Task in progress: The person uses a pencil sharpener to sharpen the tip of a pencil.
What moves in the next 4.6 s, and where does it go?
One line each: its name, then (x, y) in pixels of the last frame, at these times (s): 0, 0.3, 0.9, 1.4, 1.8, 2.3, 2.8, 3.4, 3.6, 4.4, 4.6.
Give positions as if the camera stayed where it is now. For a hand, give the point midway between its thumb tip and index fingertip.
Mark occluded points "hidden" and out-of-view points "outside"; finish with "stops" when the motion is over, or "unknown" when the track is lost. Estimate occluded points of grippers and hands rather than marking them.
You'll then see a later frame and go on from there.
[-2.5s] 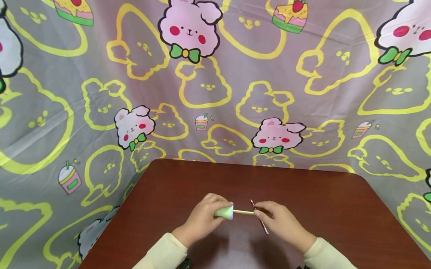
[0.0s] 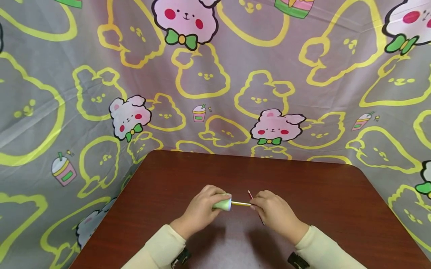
green pencil sharpener: (222, 203) (222, 203) (219, 199) (218, 198) stops
yellow pencil: (245, 205) (245, 205) (243, 201) (245, 201) (248, 200) (249, 199) (255, 196) (259, 193) (261, 193) (269, 191) (270, 191)
left hand: (226, 204) (226, 203) (223, 200) (223, 199) (221, 197) stops
right hand: (251, 206) (250, 207) (254, 205) (258, 205) (260, 205) (261, 204) (263, 204) (268, 203) (270, 203) (276, 201) (277, 201)

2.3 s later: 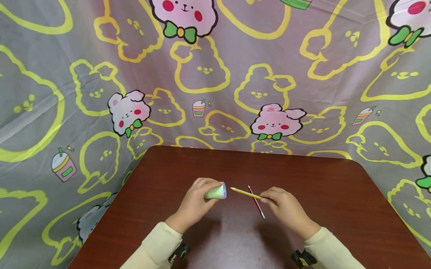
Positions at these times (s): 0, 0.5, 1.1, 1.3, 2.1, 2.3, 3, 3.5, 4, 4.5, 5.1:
yellow pencil: (249, 194) (254, 192) (259, 189) (261, 189) (269, 186) (270, 186) (269, 190) (270, 191) stops
right hand: (261, 200) (263, 199) (268, 198) (269, 198) (276, 197) (276, 197) (275, 200) stops

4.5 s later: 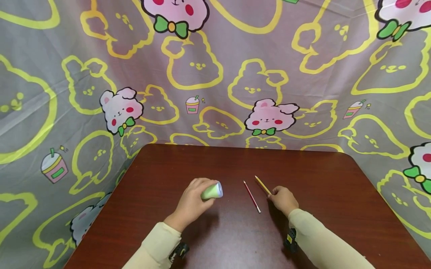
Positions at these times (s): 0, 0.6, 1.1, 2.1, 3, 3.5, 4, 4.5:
right hand: (271, 197) (269, 197) (269, 198) (269, 198) (268, 193) (266, 194) (261, 198) (259, 202)

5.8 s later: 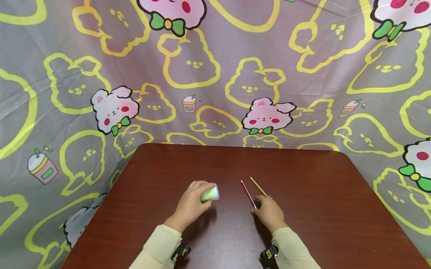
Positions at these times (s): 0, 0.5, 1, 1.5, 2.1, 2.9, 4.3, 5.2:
red pencil: (249, 196) (249, 196) (250, 196) (248, 196) (249, 192) (251, 191) (238, 197) (236, 198)
right hand: (254, 207) (254, 208) (254, 206) (256, 205) (259, 201) (265, 200) (257, 199) (253, 198)

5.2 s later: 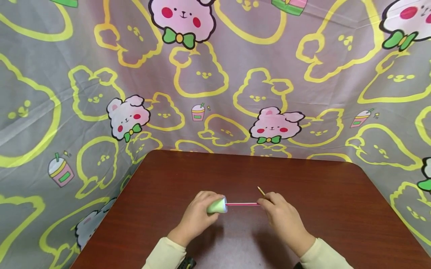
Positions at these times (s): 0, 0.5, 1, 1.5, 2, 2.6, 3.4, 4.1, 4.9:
right hand: (260, 206) (256, 202) (257, 203) (255, 205) (252, 204) (253, 205) (249, 210) (248, 201) (253, 204)

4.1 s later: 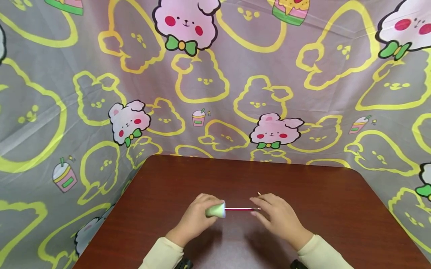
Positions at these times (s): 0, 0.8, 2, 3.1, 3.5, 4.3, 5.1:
right hand: (250, 206) (254, 209) (256, 211) (252, 217) (254, 203) (251, 213) (250, 209)

